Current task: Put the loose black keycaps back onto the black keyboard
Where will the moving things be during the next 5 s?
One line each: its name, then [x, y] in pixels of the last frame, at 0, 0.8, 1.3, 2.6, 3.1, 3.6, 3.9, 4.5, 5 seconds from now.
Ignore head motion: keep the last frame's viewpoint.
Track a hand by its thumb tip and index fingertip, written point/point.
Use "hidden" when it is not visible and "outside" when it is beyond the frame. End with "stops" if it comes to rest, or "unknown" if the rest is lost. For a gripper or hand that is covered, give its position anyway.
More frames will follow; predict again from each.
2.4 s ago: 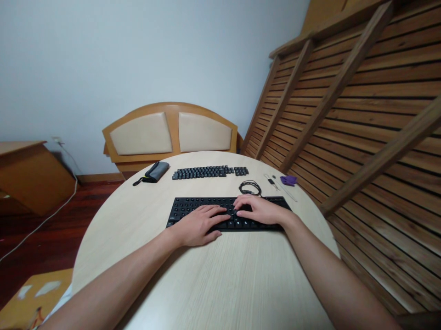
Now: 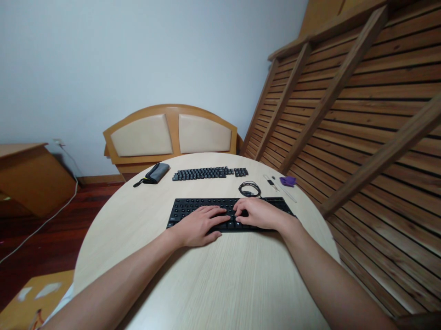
wide black keycap: hidden [174, 177] [174, 177] [176, 177] [172, 185] [181, 201] [178, 206] [179, 210] [180, 211]
left hand: [220, 235]/[231, 219] [220, 235]/[232, 219] [217, 236]/[225, 220] [174, 183]/[178, 175] [171, 188]/[172, 188] [183, 203]/[184, 203] [180, 208]/[181, 208] [180, 211]/[182, 211] [182, 211]/[184, 212]
right hand: [239, 219]/[237, 220] [254, 193]/[252, 196] [262, 193]/[259, 193] [264, 199]/[262, 199] [263, 198]/[261, 195] [217, 239]/[208, 211] [217, 237]/[209, 210] [217, 234]/[210, 209] unknown

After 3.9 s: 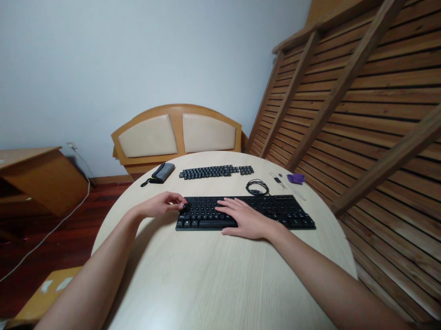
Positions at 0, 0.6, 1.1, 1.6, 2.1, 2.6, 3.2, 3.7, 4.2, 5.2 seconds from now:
left hand: [186, 207]/[187, 207] [186, 210]/[188, 210] [188, 210]/[189, 211] [188, 208]/[189, 211] [188, 209]/[187, 211] [188, 208]/[188, 199] [187, 208]/[186, 202] [187, 209]/[185, 202] [185, 184]/[181, 178] [183, 187]/[183, 184]

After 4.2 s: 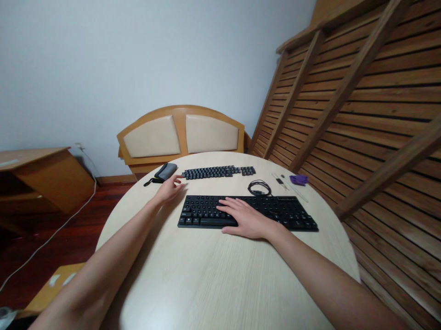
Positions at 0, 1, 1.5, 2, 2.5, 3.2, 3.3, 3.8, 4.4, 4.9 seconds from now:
black keycap: hidden [183, 186] [193, 204] [193, 207] [193, 209] [193, 209] [193, 208] [193, 209] [193, 209] hidden
left hand: [187, 184]/[183, 178] [185, 186]/[185, 184] [195, 207]/[196, 207] [194, 210]/[196, 210] [192, 212]/[195, 210] [195, 211]/[195, 212] [195, 211]/[195, 212] [193, 211]/[196, 213] [194, 212]/[196, 212] [190, 184]/[192, 176]

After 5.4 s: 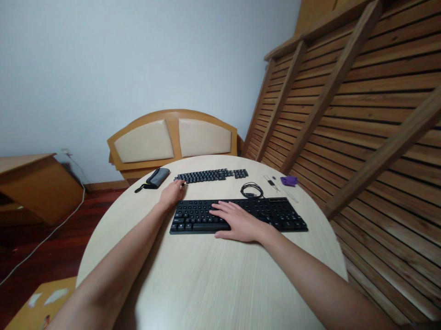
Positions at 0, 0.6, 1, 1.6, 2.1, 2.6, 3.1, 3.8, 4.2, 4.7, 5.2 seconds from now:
black keycap: [183, 183] [179, 190] [182, 189] [189, 193] [192, 203] [190, 212] stops
left hand: [182, 189]/[185, 182] [179, 192]/[181, 192] [183, 186]/[185, 189] [192, 198]/[190, 192] [192, 207]/[197, 202] [189, 215]/[196, 214] [190, 216]/[197, 216] [187, 215]/[195, 216] [188, 216]/[195, 216] [190, 216]/[196, 219] [191, 213]/[195, 215]

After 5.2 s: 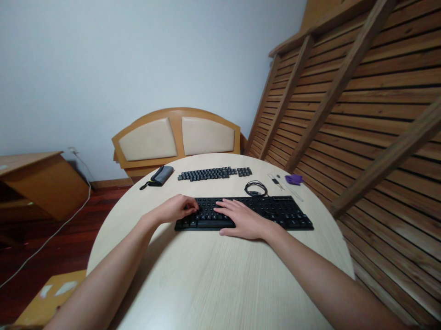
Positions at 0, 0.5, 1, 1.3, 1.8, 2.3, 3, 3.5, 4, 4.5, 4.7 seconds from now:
left hand: [195, 210]/[199, 212] [196, 212]/[197, 214] [197, 213]/[197, 215] [196, 214]/[196, 215] [197, 213]/[196, 214] [198, 212]/[196, 215] [195, 212]/[197, 215] [196, 213]/[197, 216] [188, 186]/[192, 180] [188, 186]/[191, 180] [187, 187]/[189, 183]

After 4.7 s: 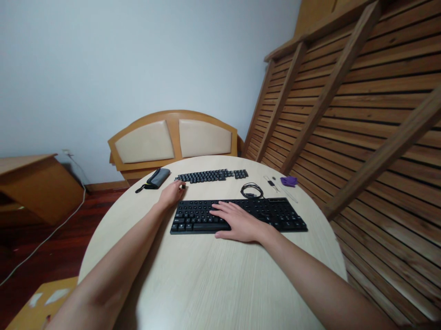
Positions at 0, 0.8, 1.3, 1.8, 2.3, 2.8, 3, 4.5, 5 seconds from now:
black keycap: [183, 186] [197, 210] [197, 213] stops
left hand: [183, 189]/[186, 185] [196, 213]/[200, 211] [196, 216]/[199, 215] stops

